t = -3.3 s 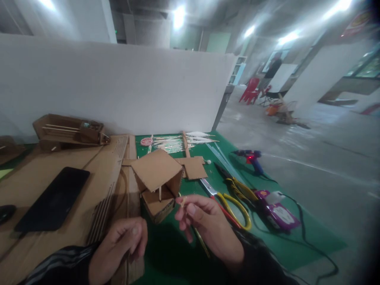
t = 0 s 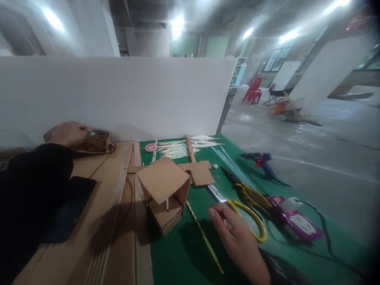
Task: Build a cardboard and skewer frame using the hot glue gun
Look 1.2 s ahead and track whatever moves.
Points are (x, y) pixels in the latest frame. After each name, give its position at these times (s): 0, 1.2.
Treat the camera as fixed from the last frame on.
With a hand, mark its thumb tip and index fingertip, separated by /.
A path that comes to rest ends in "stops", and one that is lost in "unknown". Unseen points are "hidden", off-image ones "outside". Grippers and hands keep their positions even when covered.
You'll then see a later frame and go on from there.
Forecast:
left hand: (92, 128)/(89, 125) (135, 170)/(136, 170)

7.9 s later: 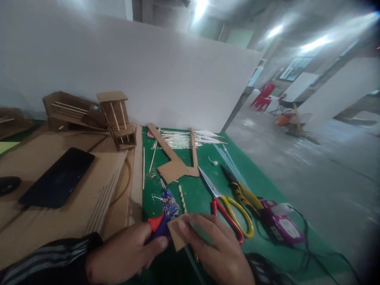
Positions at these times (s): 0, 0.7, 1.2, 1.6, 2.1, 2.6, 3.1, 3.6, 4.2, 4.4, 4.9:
small square cardboard piece: (178, 233) (175, 228) (173, 226) (173, 225) (173, 223) (174, 220) (180, 226) (178, 224) (177, 221) (176, 216) (174, 214)
left hand: (166, 235)/(156, 253) (166, 233)/(155, 250) (166, 235)/(159, 248) (167, 236)/(161, 249) (167, 236)/(158, 254) (168, 238)/(156, 254) (169, 234)/(154, 255) (169, 234)/(163, 247) (168, 233)/(160, 248) (169, 235)/(163, 246) (170, 235)/(164, 244)
right hand: (190, 232)/(177, 221) (190, 238)/(174, 226) (187, 236)/(172, 224) (185, 233)/(172, 222) (183, 229)/(171, 221) (190, 231)/(175, 219) (200, 239)/(182, 226) (196, 233)/(179, 223) (187, 233)/(177, 222) (189, 227)/(176, 220) (192, 221)/(176, 217)

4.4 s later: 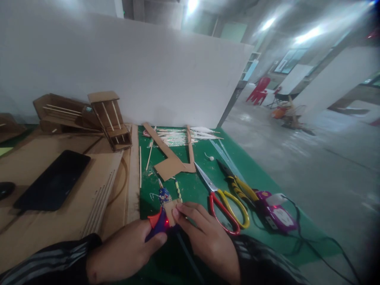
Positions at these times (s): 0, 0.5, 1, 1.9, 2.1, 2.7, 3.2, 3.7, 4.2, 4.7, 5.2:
small square cardboard piece: (172, 212) (170, 210) (169, 207) (168, 204) (167, 204) (167, 201) (167, 198) (178, 187) (194, 187) (181, 213) (177, 212)
left hand: (166, 230)/(161, 242) (167, 230)/(162, 240) (167, 229)/(163, 239) (167, 229)/(163, 238) (166, 229)/(160, 240) (166, 229)/(158, 242) (165, 231)/(157, 243) (167, 231)/(156, 244) (167, 229)/(154, 247) (168, 231)/(159, 246) (168, 234)/(164, 240)
right hand: (185, 221)/(172, 215) (188, 215)/(172, 213) (186, 214)/(170, 209) (185, 211)/(168, 206) (184, 211)/(168, 205) (182, 209)/(167, 204) (179, 206)/(166, 200) (191, 191)/(181, 184) (203, 194)/(197, 186) (193, 221)/(184, 217) (192, 219)/(178, 216)

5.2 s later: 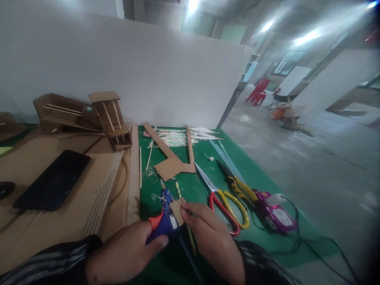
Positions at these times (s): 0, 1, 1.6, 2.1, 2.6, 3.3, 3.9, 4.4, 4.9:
blue hot glue gun: (168, 219) (168, 220) (169, 219) (167, 223) stops
small square cardboard piece: (178, 211) (171, 198) (191, 201) (191, 226) (184, 228) (180, 223) (177, 216) (173, 209) (170, 200)
left hand: (168, 233)/(164, 240) (168, 234)/(160, 246) (169, 233)/(160, 249) (167, 236)/(157, 251) (166, 239)/(160, 250) (167, 238)/(157, 252) (167, 241)/(161, 250) (167, 240)/(158, 253) (166, 237)/(154, 253)
right hand: (193, 218)/(178, 216) (185, 205)/(172, 201) (202, 207)/(193, 202) (204, 230)/(193, 224) (196, 232)/(185, 225) (193, 227)/(180, 222) (190, 222)/(177, 218) (188, 215)/(173, 212) (186, 205)/(171, 200)

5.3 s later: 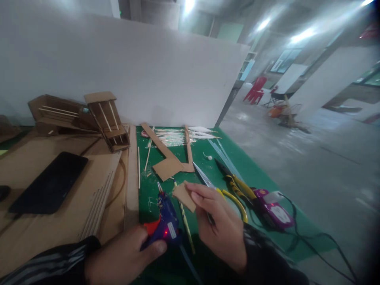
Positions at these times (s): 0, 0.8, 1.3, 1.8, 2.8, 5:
blue hot glue gun: (166, 224) (165, 221) (166, 223) (170, 225) (162, 205) (259, 139)
small square cardboard piece: (184, 196) (177, 215) (171, 206) (172, 191) (200, 181) hidden
left hand: (167, 238)/(156, 254) (166, 236)/(165, 242) (167, 236)/(166, 241) (169, 238)/(164, 245) (163, 219)/(161, 230) (158, 222)/(163, 216)
right hand: (197, 199)/(186, 197) (192, 224)/(179, 217) (186, 215)/(173, 208) (185, 199)/(175, 195) (205, 183)/(203, 181) unknown

